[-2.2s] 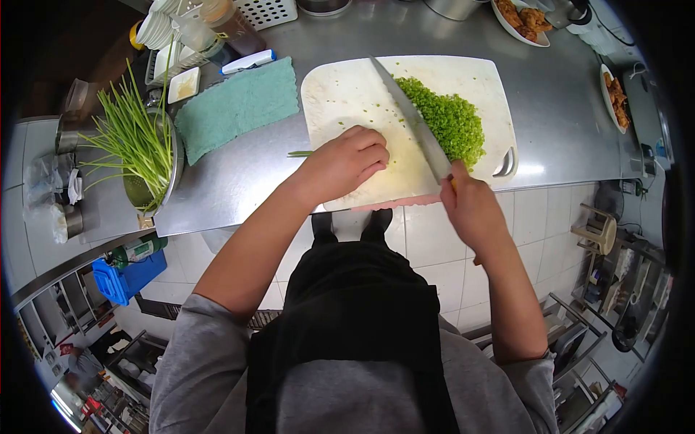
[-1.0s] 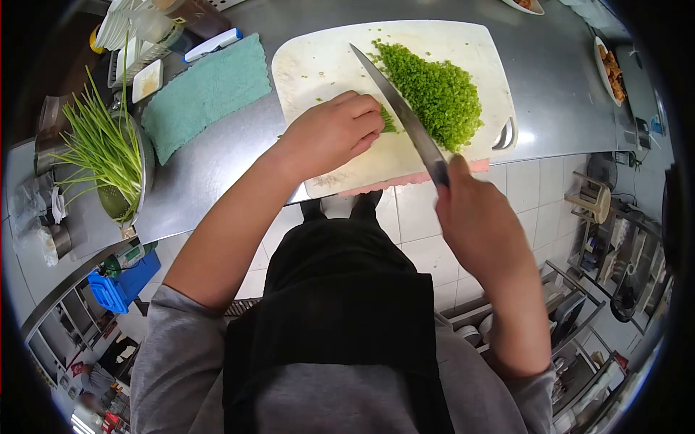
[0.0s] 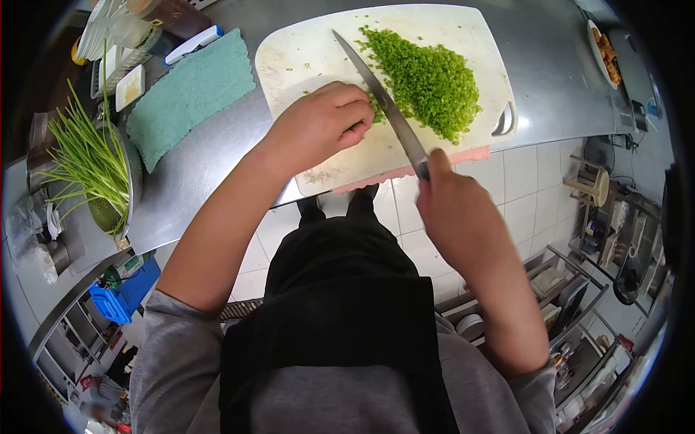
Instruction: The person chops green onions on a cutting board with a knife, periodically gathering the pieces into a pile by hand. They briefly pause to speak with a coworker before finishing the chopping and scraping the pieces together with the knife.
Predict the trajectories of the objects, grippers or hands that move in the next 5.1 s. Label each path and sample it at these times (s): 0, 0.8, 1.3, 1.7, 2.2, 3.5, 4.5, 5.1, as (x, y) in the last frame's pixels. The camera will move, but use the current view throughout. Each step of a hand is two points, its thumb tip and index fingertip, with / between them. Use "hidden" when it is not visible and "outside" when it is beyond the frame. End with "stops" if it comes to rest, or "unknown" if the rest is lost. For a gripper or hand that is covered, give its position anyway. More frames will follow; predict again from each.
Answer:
chef's knife with orange handle: (395, 117) (379, 119) (377, 112) (393, 131) (372, 122) (421, 122) hidden (376, 116)
small bunch of green onion stalks: (375, 110) (370, 109) (366, 114) (365, 115) (362, 114) (349, 122) (346, 107) (341, 114)
left hand: (363, 126)/(365, 119) (360, 127)/(363, 119) (347, 132)/(352, 125) (348, 131)/(354, 123) (346, 131)/(354, 123) (363, 87)/(353, 41) (356, 107)/(357, 69) (348, 130)/(341, 98)
right hand: (422, 183)/(437, 174) (403, 192)/(415, 182) (407, 191)/(418, 174) (425, 202)/(436, 188) (400, 197)/(407, 187) (439, 197)/(453, 193) unknown

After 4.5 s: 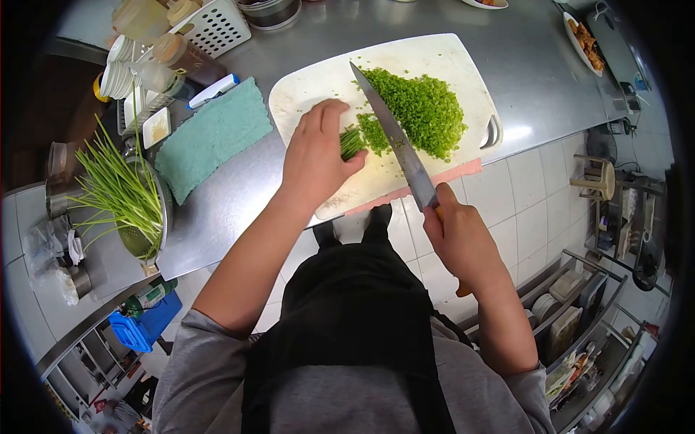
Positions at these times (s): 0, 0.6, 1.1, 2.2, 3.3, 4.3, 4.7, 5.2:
chef's knife with orange handle: hidden (375, 147) (381, 155) (383, 171) (365, 162) (361, 164) (364, 180) (358, 177)
small bunch of green onion stalks: (350, 142) (346, 148) (353, 146) (348, 149) (326, 167) (315, 171) (312, 171) (303, 173)
left hand: (358, 141)/(355, 109) (353, 161)/(345, 135) (350, 160)/(345, 150) (342, 155)/(347, 146) (339, 158)/(341, 151) (332, 160)/(333, 156) (331, 159)/(335, 153) (325, 160)/(329, 152)

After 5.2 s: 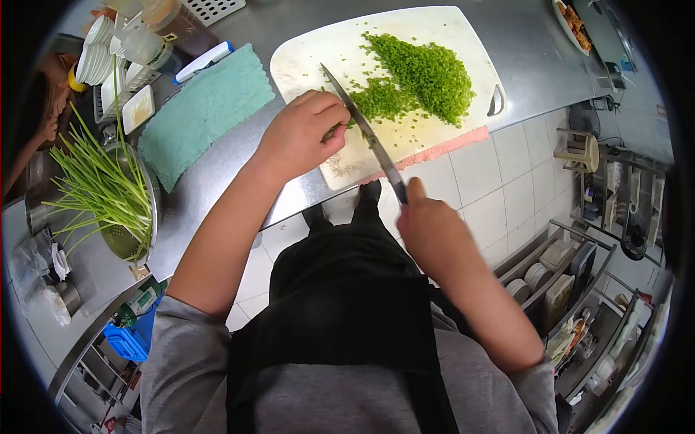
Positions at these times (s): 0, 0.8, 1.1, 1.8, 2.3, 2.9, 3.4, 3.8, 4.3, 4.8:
chef's knife with orange handle: (374, 143) (374, 148) (361, 135) (416, 105) (409, 109) (403, 106) (402, 109) (402, 102) (418, 137) (395, 119)
small bunch of green onion stalks: (329, 133) (329, 136) (341, 134) (406, 100) (399, 93) (399, 93) (376, 99) (371, 109) (378, 109) (379, 106)
left hand: (337, 127)/(343, 117) (336, 126)/(339, 121) (338, 131)/(343, 120) (382, 112)/(383, 103) (380, 78)/(378, 73) (328, 85)/(323, 75) (369, 107)/(372, 85) (380, 119)/(374, 92) (369, 116)/(370, 109) (369, 115)/(370, 109)
right hand: (406, 208)/(416, 200) (407, 210)/(412, 197) (392, 199)/(401, 185) (447, 160)/(454, 154) (440, 169)/(446, 153) (435, 167)/(443, 155) (433, 172)/(441, 161) (435, 164)/(445, 157) (457, 198)/(467, 190) (429, 180)/(439, 171)

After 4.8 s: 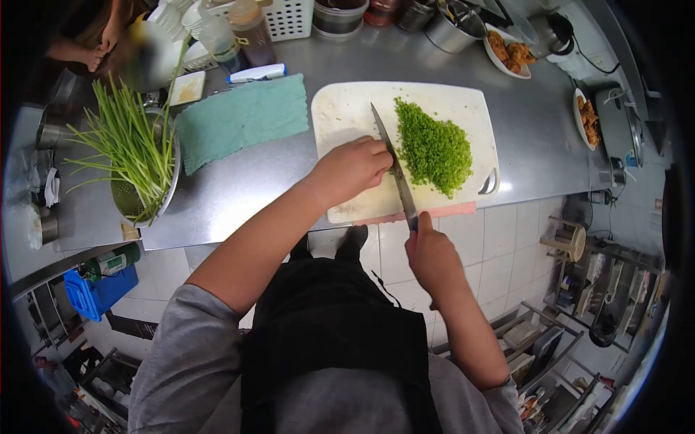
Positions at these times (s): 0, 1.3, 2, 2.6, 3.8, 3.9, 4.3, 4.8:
chef's knife with orange handle: (400, 179) (365, 136) (376, 145) (415, 136) (435, 169) (422, 172) (405, 178) (406, 195)
small bunch of green onion stalks: (391, 166) (369, 172) (369, 172) (369, 172) (382, 166) (385, 167) (386, 171) (377, 173)
left hand: (380, 170)/(383, 165) (184, 215)/(175, 228) (202, 236)/(210, 249) (265, 307)/(278, 301) (384, 188)/(376, 154) (386, 179)/(382, 157) (382, 182)/(383, 172) (379, 174)/(381, 168)
right hand: (414, 236)/(424, 231) (378, 200)/(390, 198) (395, 191)/(397, 181) (447, 170)/(432, 156) (451, 224)/(459, 211) (439, 226)/(446, 212) (424, 224)/(432, 217) (425, 247)/(432, 238)

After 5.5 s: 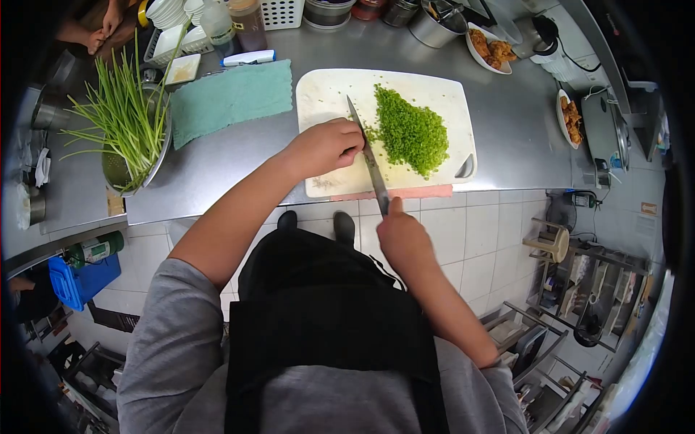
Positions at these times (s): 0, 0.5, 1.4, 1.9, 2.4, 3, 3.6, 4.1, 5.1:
chef's knife with orange handle: (371, 163) (381, 166) (365, 163) (363, 163) (419, 169) (428, 153) (439, 147) (434, 134) (486, 199)
small bunch of green onion stalks: (364, 136) (345, 150) (347, 145) hidden hidden (333, 144) stops
left hand: (353, 150)/(357, 145) (347, 149)/(348, 142) (343, 148)/(342, 144) (343, 148)/(343, 143) (338, 153)/(338, 146) (451, 220)/(485, 192) (464, 213)/(482, 182) (461, 196)/(474, 156) (427, 105)/(442, 81)
right hand: (386, 221)/(395, 211) (399, 213)/(408, 205) (382, 222)/(390, 212) (376, 222)/(386, 209) (425, 208)/(428, 208) (462, 226)/(477, 204) (466, 210)/(490, 194) (468, 216)/(492, 197) (496, 266)/(514, 252)

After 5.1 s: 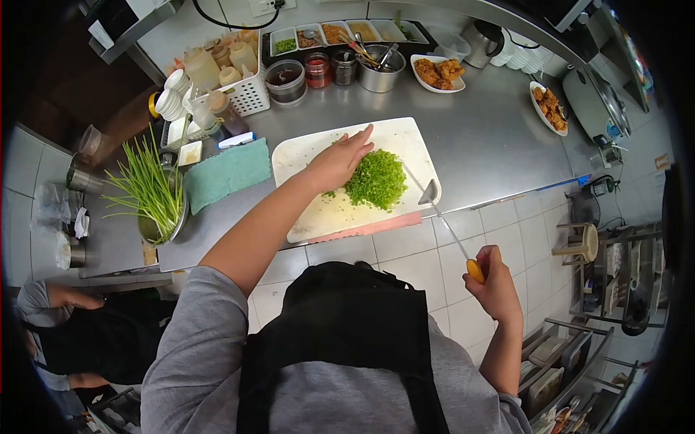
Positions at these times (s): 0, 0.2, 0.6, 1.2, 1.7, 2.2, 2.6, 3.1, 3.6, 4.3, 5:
chef's knife with orange handle: (439, 215) (437, 212) (402, 180) (425, 214) (379, 216) (373, 222) (349, 215) (340, 209) (340, 213) (334, 212) (334, 218)
small bunch of green onion stalks: (303, 198) (303, 198) (303, 198) (303, 198) (305, 197) (315, 191) (324, 194) (324, 195) (323, 196) (323, 196) hidden
left hand: (362, 149)/(372, 124) (348, 155)/(371, 124) (432, 217)/(447, 178) (400, 175)/(406, 144) (303, 201)/(300, 193) (305, 194)/(304, 193) (316, 198)/(314, 196) (314, 202)/(313, 197) (313, 200)/(311, 200) (313, 200)/(314, 197) (309, 203)/(307, 200)
right hand: (466, 275)/(481, 258) (455, 268)/(458, 248) (424, 232)/(415, 232) (439, 245)/(430, 242) (404, 258)/(404, 250) (399, 252)/(407, 251) (378, 254)/(368, 218) (374, 260)/(357, 221) (372, 252)/(353, 208) (360, 260)/(346, 218) (361, 260)/(346, 214)

